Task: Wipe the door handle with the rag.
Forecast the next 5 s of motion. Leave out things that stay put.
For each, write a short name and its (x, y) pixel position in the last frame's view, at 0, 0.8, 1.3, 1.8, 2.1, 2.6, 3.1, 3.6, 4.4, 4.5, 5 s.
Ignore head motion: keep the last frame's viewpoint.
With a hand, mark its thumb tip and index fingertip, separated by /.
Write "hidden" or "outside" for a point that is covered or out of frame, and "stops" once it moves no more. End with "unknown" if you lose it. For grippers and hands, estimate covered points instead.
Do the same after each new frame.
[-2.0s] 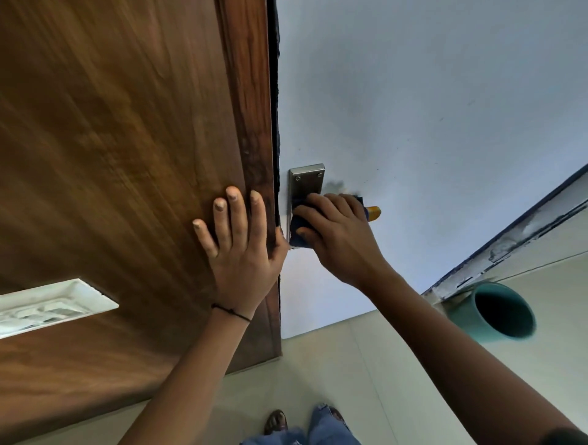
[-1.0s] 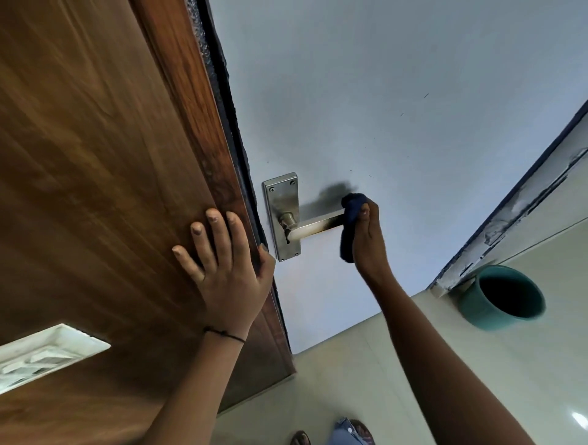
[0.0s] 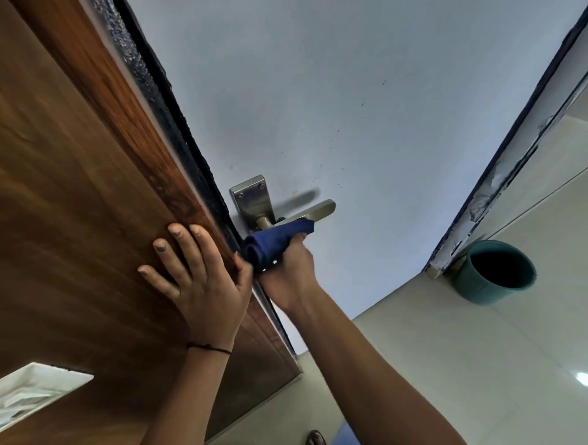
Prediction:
dark blue rag: (274, 242) (326, 213) (324, 217) (270, 268) (331, 223) (311, 214) (331, 226) (277, 254) (314, 265) (335, 263) (571, 254)
left hand: (235, 251)/(192, 222) (231, 250)/(191, 222) (230, 250)/(191, 221) (232, 251)/(190, 222) (232, 249)/(193, 220) (233, 249)/(192, 224) (232, 249)/(191, 224) (233, 250)/(191, 225) (228, 251)/(186, 225) (247, 258)/(201, 229) (543, 247)/(535, 227)
right hand: (290, 229)/(261, 234) (341, 202)/(321, 205) (338, 210)/(327, 210) (278, 253)/(279, 237) (339, 227)/(361, 199) (322, 219)/(310, 200) (342, 217)/(326, 201) (286, 245)/(273, 238) (328, 261)/(320, 244) (348, 264)/(334, 250) (586, 246)/(564, 237)

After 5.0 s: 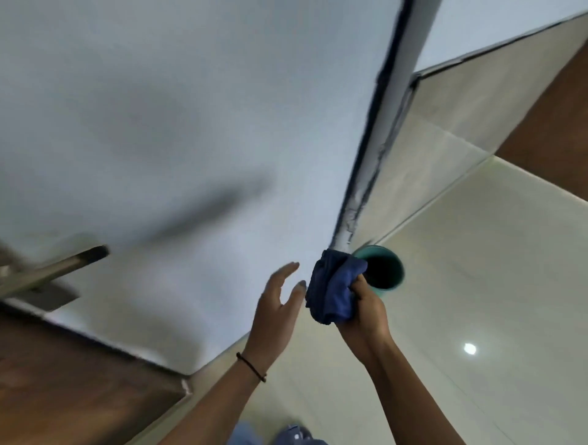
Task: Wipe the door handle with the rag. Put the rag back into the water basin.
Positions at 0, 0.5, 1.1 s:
dark blue rag: (334, 285) (421, 250) (386, 257)
left hand: (304, 283)/(303, 262) (414, 248)/(413, 247) (383, 257)/(383, 255)
right hand: (346, 278)/(329, 270) (442, 232)/(422, 233) (392, 262)/(390, 260)

